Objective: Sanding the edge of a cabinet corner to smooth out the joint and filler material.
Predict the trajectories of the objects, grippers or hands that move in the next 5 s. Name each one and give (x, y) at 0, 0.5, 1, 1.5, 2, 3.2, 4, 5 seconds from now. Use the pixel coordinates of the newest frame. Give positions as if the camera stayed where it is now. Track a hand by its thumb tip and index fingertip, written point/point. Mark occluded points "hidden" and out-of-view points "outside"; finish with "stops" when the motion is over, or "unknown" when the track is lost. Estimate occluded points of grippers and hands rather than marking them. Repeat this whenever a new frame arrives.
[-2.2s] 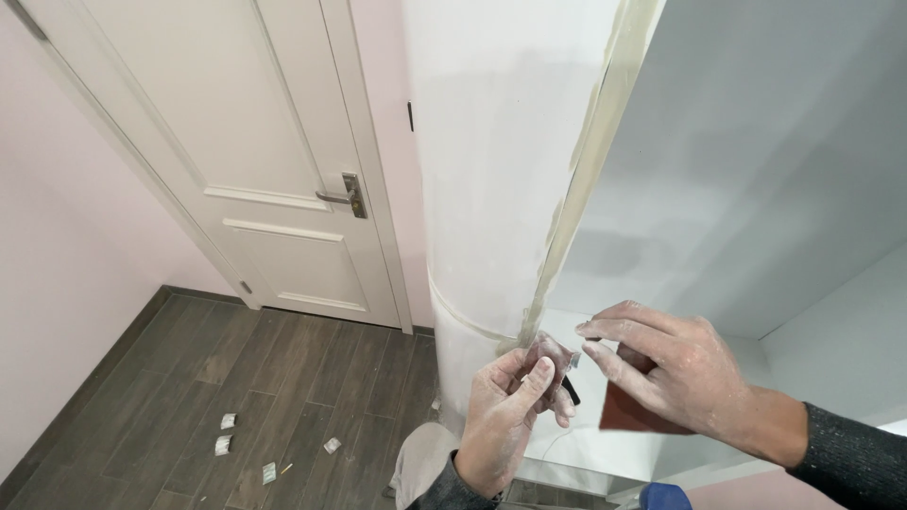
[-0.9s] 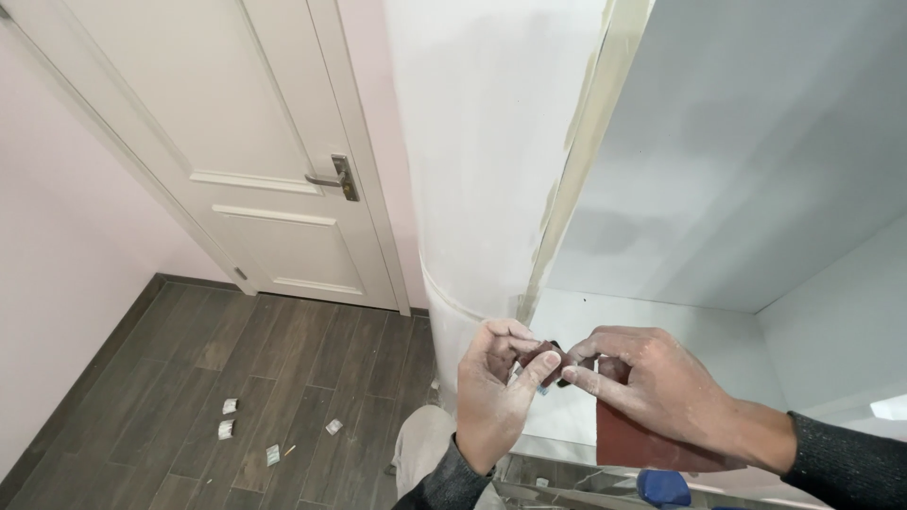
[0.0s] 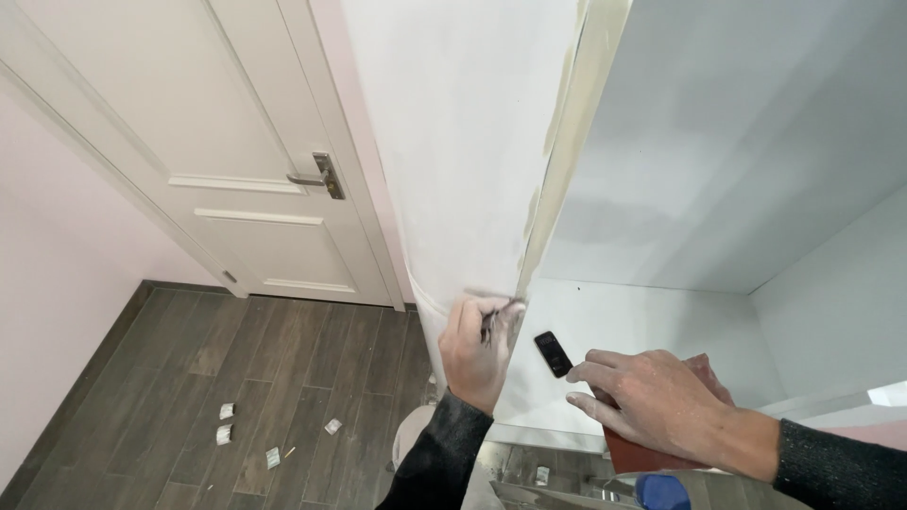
small folded sandpaper piece: (499, 316) (505, 314) (509, 291) (504, 324) (512, 330) (507, 329) (503, 338) (504, 308)
large red sandpaper sheet: (666, 418) (672, 408) (674, 402) (677, 396) stops
left hand: (519, 307)/(503, 314) (522, 304)/(512, 317) (526, 276)/(514, 299) (526, 319)/(509, 336) (521, 322)/(511, 337) (519, 319)/(505, 336) (508, 332)/(491, 352) (516, 283)/(506, 303)
right hand: (572, 398)/(574, 382) (576, 387)/(578, 376) (579, 386)/(583, 372) (580, 379)/(589, 368) (581, 380)/(596, 374) (582, 381)/(600, 374) (582, 382)/(602, 377) (585, 384)/(609, 381)

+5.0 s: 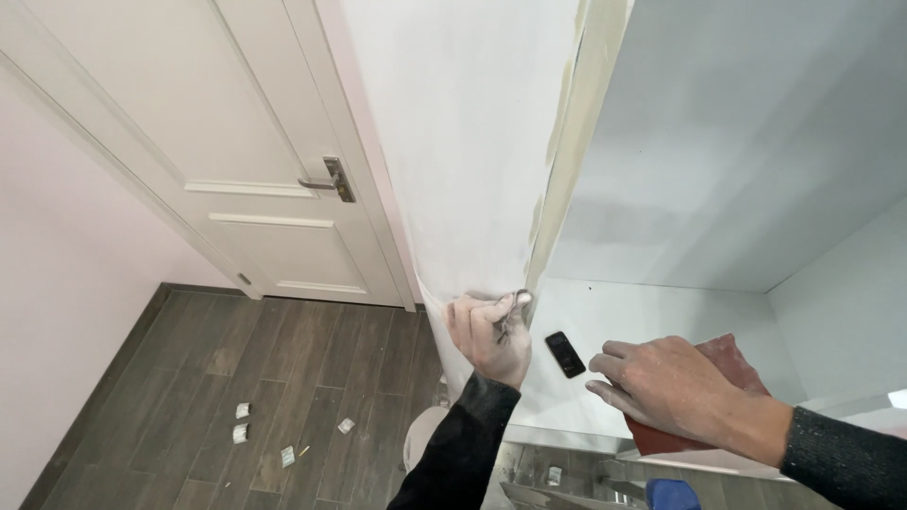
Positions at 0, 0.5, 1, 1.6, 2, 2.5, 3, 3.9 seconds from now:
small folded sandpaper piece: (509, 312) (505, 334) (509, 318) (509, 324) (473, 302) (496, 323) (502, 328) (503, 326)
large red sandpaper sheet: (690, 398) (692, 394) (691, 398) (693, 394) (700, 388) (717, 398) (750, 411) (711, 367)
left hand: (520, 286)/(511, 307) (509, 317)/(503, 336) (526, 296)/(507, 312) (521, 311)/(502, 315) (488, 288)/(473, 295) (503, 310)/(500, 322) (509, 314)/(501, 327) (518, 313)/(498, 330)
right hand: (591, 386)/(616, 384) (592, 381)/(617, 379) (591, 386)/(616, 383) (593, 380)/(618, 378) (595, 377)/(624, 376) (616, 389)/(642, 386) (641, 412)/(633, 419) (606, 364)/(627, 361)

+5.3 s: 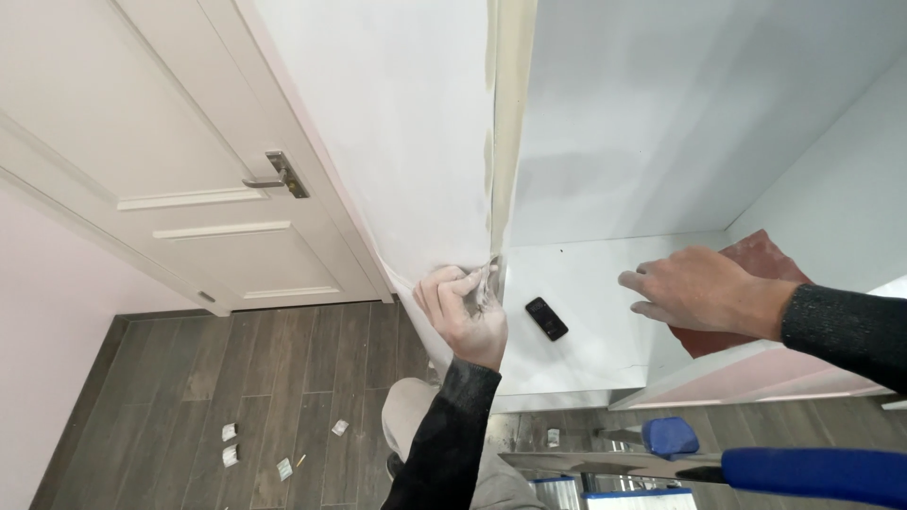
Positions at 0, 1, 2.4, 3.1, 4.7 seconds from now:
small folded sandpaper piece: (486, 285) (479, 299) (307, 420) (319, 393) (473, 365)
large red sandpaper sheet: (740, 292) (722, 315) (322, 404) (328, 416) (480, 386)
metal stepladder with blue caps: (652, 470) (652, 470) (652, 470) outside (431, 449)
left hand: (486, 261)/(479, 282) (487, 277)/(474, 294) (309, 417)/(318, 381) (327, 391)/(333, 393) (484, 368)/(492, 365)
right hand: (636, 309)/(644, 289) (624, 326)/(627, 306) (330, 354)/(341, 380) (573, 492)/outside (600, 501)/(598, 503)

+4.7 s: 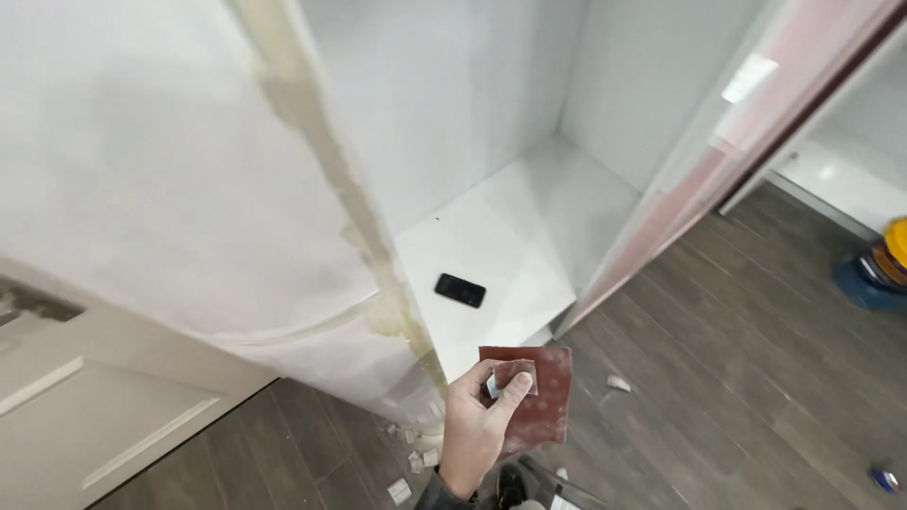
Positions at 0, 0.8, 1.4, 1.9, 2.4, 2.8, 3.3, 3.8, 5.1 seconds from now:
small folded sandpaper piece: (512, 378) (537, 373) (567, 354) (643, 279) (517, 375) (563, 357) (587, 213) (579, 240) (575, 256)
large red sandpaper sheet: (533, 399) (504, 372) (512, 358) (413, 431) (485, 379) (521, 364) (487, 294) (495, 280) (510, 335)
left hand: (528, 374)/(533, 369) (543, 368)/(536, 372) (549, 398)/(513, 344) (400, 420)/(403, 409) (496, 379)/(502, 389) (538, 359)/(539, 357) (482, 287)/(438, 250) (493, 267)/(468, 252) (504, 322)/(497, 342)
right hand: (708, 474)/(701, 481) (545, 373)/(540, 342) (589, 343)/(600, 349) (663, 263)/(667, 264) (523, 407)/(513, 391) (542, 363)/(561, 362) (565, 210)/(584, 199) (555, 232)/(580, 223) (568, 255)/(598, 268)

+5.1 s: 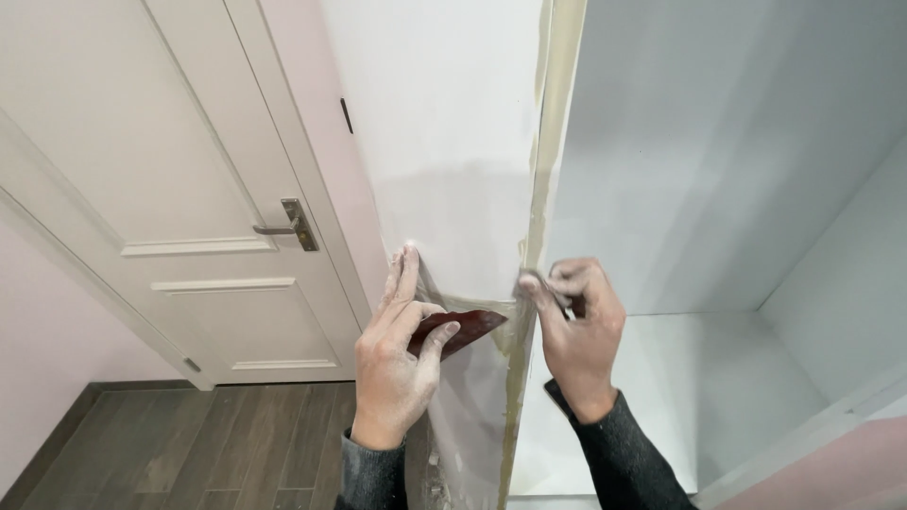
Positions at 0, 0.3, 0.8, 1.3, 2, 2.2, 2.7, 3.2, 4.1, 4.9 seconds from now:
small folded sandpaper piece: (539, 285) (539, 265) (532, 290) (536, 264) (545, 264) (540, 250) (535, 219) (532, 286) (535, 245) (539, 226)
large red sandpaper sheet: (453, 331) (454, 328) (451, 323) (450, 319) (448, 315) (446, 313) stops
left hand: (453, 318)/(440, 332) (453, 316)/(440, 327) (443, 313)/(437, 324) (439, 308)/(434, 321) (433, 304)/(431, 317) stops
right hand: (529, 281)/(560, 306) (530, 259)/(561, 289) (522, 284)/(554, 311) (529, 258)/(561, 288) (536, 263)/(568, 287) (528, 243)/(561, 266) (532, 214)/(565, 246) (525, 280)/(555, 310) (526, 232)/(560, 265) (534, 221)/(567, 253)

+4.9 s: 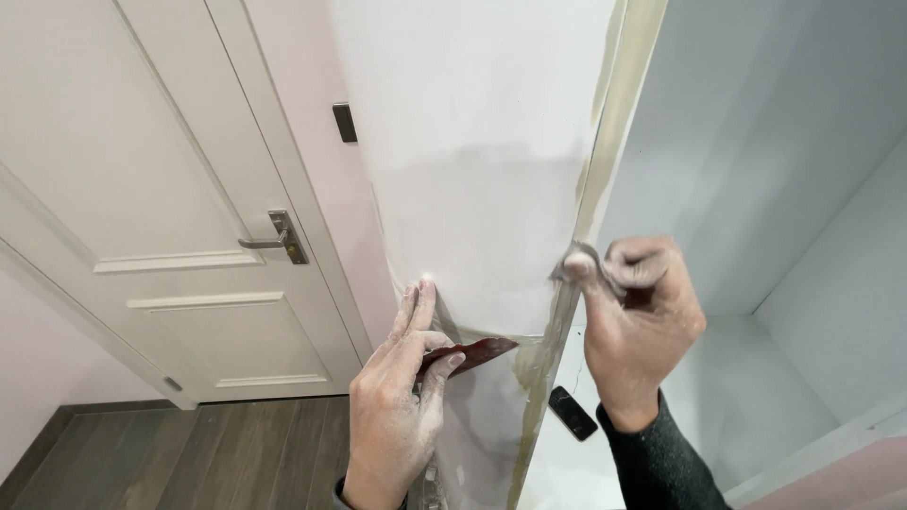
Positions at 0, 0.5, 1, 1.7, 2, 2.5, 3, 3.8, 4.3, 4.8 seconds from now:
small folded sandpaper piece: (581, 264) (568, 333) (602, 277) (568, 299) (564, 346) (578, 277) (582, 260) (582, 274) (601, 325) (598, 401)
large red sandpaper sheet: (466, 356) (469, 356) (470, 355) (468, 352) (467, 354) (466, 354) (465, 353) (468, 352) (479, 384) (523, 501)
left hand: (453, 348)/(449, 363) (458, 350)/(452, 360) (455, 351)/(450, 360) (451, 348)/(449, 354) (452, 347)/(446, 361) (449, 347)/(447, 356) (449, 347)/(445, 359) (451, 345)/(445, 358) (436, 393)/(472, 388) (558, 433)/(540, 435)
right hand: (577, 259)/(612, 294) (561, 326)/(594, 363) (577, 263)/(613, 305) (563, 289)/(600, 331) (555, 335)/(591, 373) (570, 269)/(613, 304) (577, 260)/(614, 292) (574, 266)/(609, 307) (576, 319)/(618, 330) (601, 394)/(633, 419)

